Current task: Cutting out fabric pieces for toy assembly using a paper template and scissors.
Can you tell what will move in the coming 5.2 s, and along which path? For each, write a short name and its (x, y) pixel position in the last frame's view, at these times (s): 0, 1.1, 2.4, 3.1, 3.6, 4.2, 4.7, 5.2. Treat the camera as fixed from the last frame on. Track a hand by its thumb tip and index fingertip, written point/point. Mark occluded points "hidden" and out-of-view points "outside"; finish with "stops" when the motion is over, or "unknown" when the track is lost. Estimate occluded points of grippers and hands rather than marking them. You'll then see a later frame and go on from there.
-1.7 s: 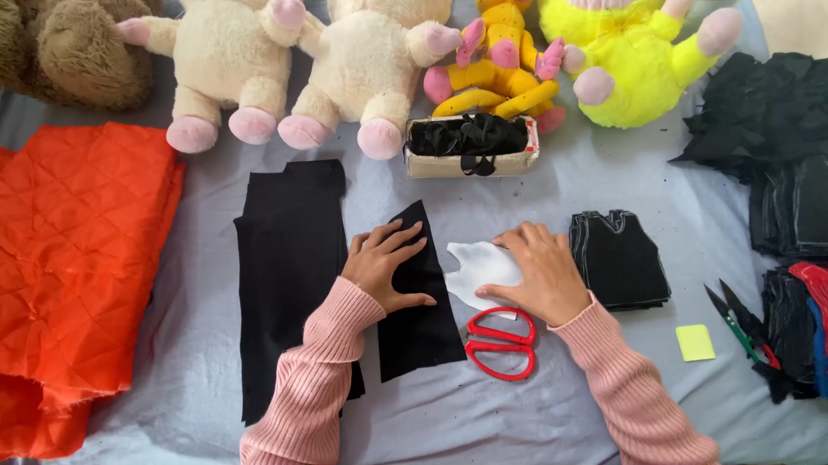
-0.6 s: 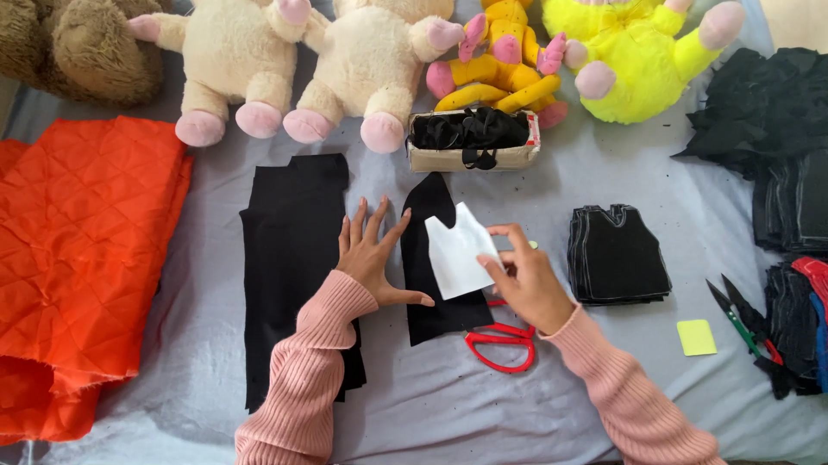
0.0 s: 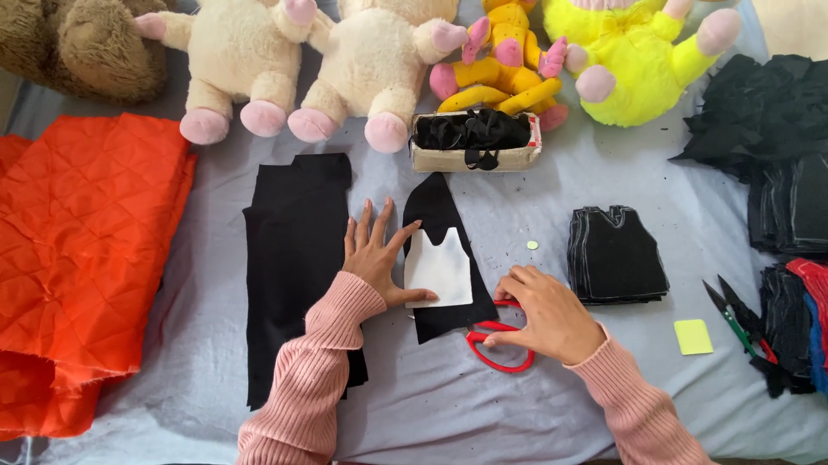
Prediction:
small tapered black fabric piece: (444, 261) (448, 250) (449, 241) stops
red-handled scissors: (486, 329) (494, 351) stops
left hand: (435, 297)/(420, 221) (428, 239)/(431, 209) (443, 305)/(443, 230) (448, 297)/(435, 216) (431, 317)/(428, 219) stops
right hand: (486, 345)/(503, 304) (455, 284)/(451, 245) (477, 291)/(471, 232) (475, 318)/(469, 233) (461, 293)/(459, 242) (467, 282)/(461, 242) stops

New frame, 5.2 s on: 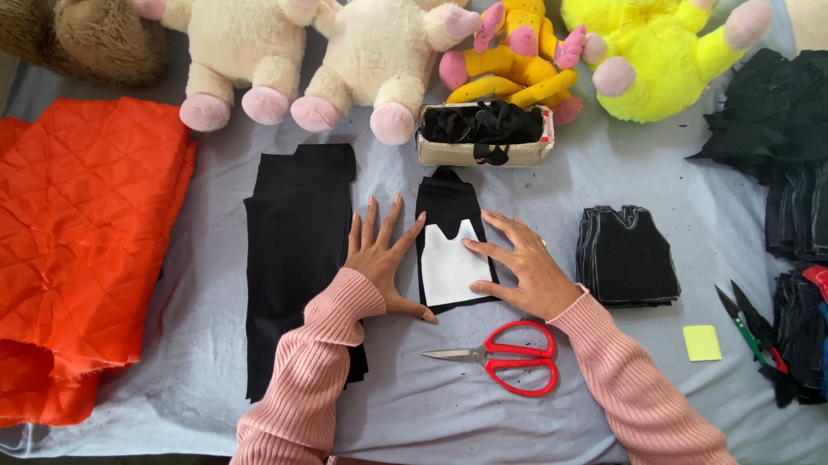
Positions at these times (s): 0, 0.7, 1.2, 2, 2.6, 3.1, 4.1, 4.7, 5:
left hand: (435, 319)/(428, 214) (433, 318)/(428, 214) (431, 321)/(426, 213) (432, 319)/(424, 212) (437, 296)/(427, 218) (437, 295)/(425, 224) (435, 297)/(423, 227) (434, 281)/(419, 225) (418, 274)/(412, 231)
right hand: (471, 285)/(467, 244) (477, 313)/(477, 234) (477, 290)/(475, 234) (478, 284)/(477, 232) (478, 285)/(477, 233) (482, 278)/(481, 232) (515, 249)/(511, 238) (479, 274)/(478, 262) (479, 275)/(479, 263)

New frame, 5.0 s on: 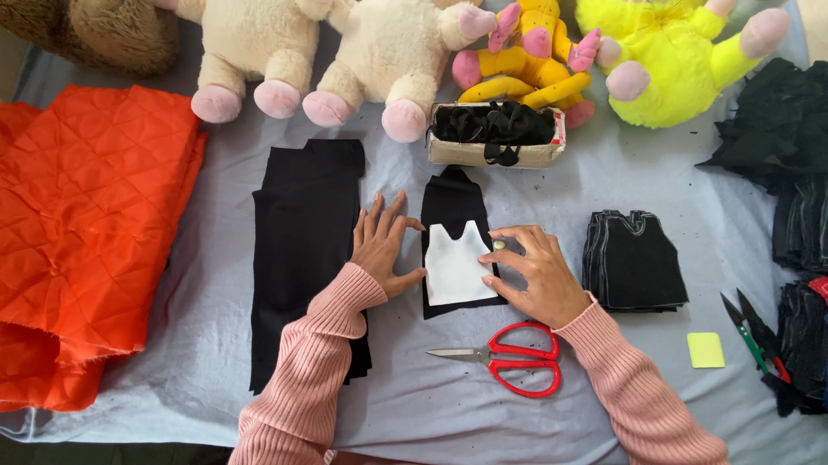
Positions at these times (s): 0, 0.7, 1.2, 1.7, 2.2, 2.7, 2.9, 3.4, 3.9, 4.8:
small pale yellow chalk piece: (498, 244) (498, 244) (498, 244) (500, 243) (497, 248) (488, 225) (488, 223) (487, 225) (485, 228) (487, 238)
left hand: (425, 272)/(419, 229) (426, 276)/(427, 236) (467, 268)/(474, 266) (472, 282)/(477, 252) (471, 280)/(477, 255) (468, 285)/(480, 256) (460, 277)/(480, 254) (468, 279)/(480, 253) (473, 276)/(477, 256) (476, 271)/(485, 248)
right hand: (486, 275)/(486, 262) (484, 287)/(486, 262) (499, 253)/(496, 242) (506, 248)/(506, 241) (501, 255)/(503, 249) (492, 229)/(490, 224) (492, 229)/(490, 223) (494, 229)/(491, 219) (490, 233)/(489, 224) (492, 241)/(489, 238)

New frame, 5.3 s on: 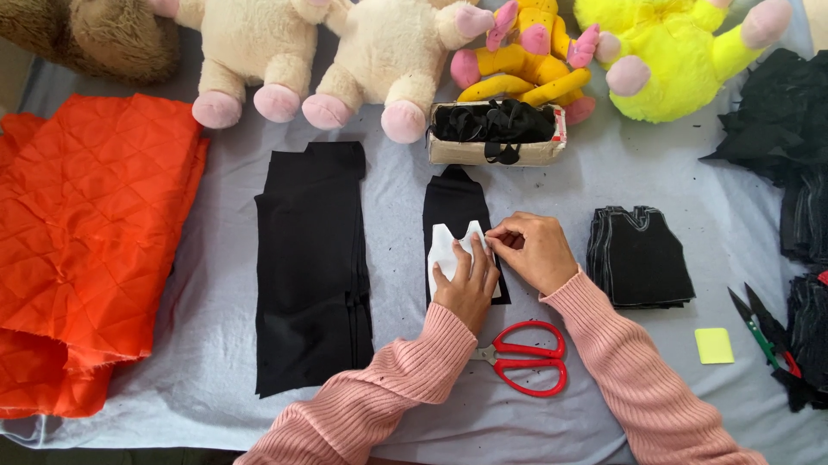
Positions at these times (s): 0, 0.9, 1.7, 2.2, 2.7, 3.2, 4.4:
small pale yellow chalk piece: (488, 236) (488, 239) (494, 247) (490, 240) (482, 228) (480, 223) (473, 222)
right hand: (492, 241)/(491, 239) (494, 244)/(490, 239) (502, 252)/(496, 248) (500, 245)/(495, 245) (489, 232)/(488, 231) (487, 227)/(487, 228) (480, 220)/(479, 227)

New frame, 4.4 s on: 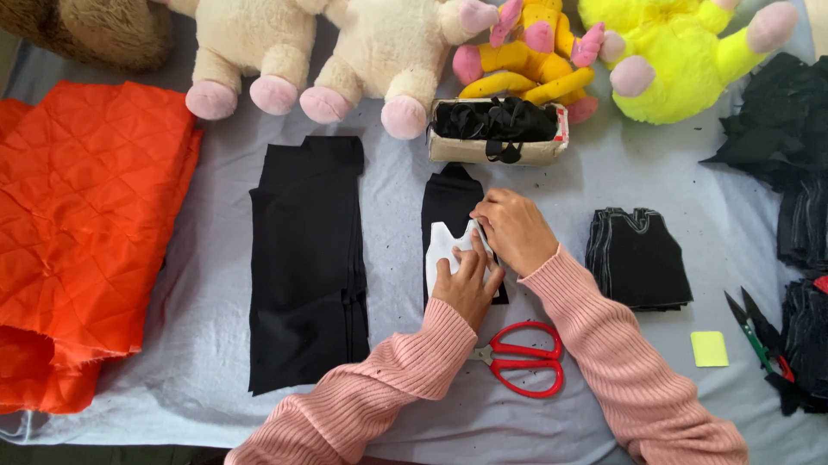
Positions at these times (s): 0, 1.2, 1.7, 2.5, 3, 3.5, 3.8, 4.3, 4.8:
right hand: (482, 218)/(481, 225) (475, 215)/(475, 218) (475, 219)/(473, 227) (475, 220)/(471, 235) (476, 216)/(474, 227) (477, 214)/(478, 220) (477, 218)/(475, 226) (475, 221)/(469, 237) (474, 223)/(473, 228)

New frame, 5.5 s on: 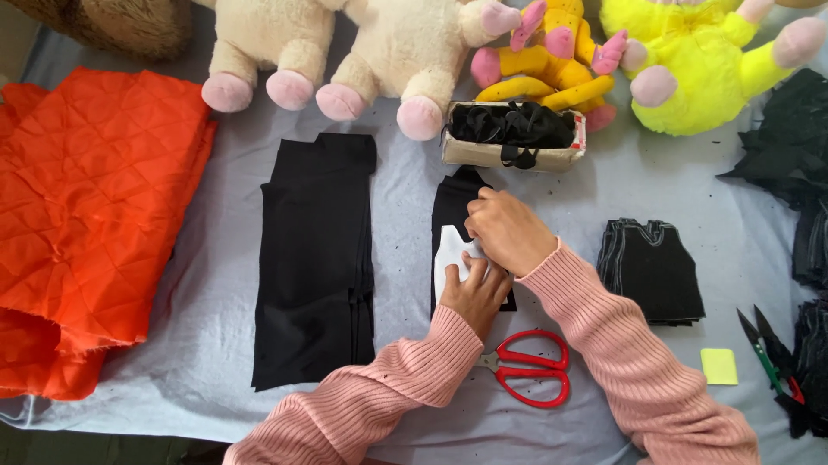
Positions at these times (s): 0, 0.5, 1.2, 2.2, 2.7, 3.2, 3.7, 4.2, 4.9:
small pale yellow chalk piece: hidden hidden (466, 236) (460, 233) (454, 226) (455, 225) (454, 217) (452, 220) (438, 221)
right hand: (476, 226)/(483, 235) (474, 238)/(484, 245) (477, 235)/(482, 238) (469, 237)/(469, 238) (463, 232)/(466, 232) (464, 232)/(465, 229) (463, 223)/(468, 222) (460, 222)/(465, 225) (443, 218)/(447, 224)

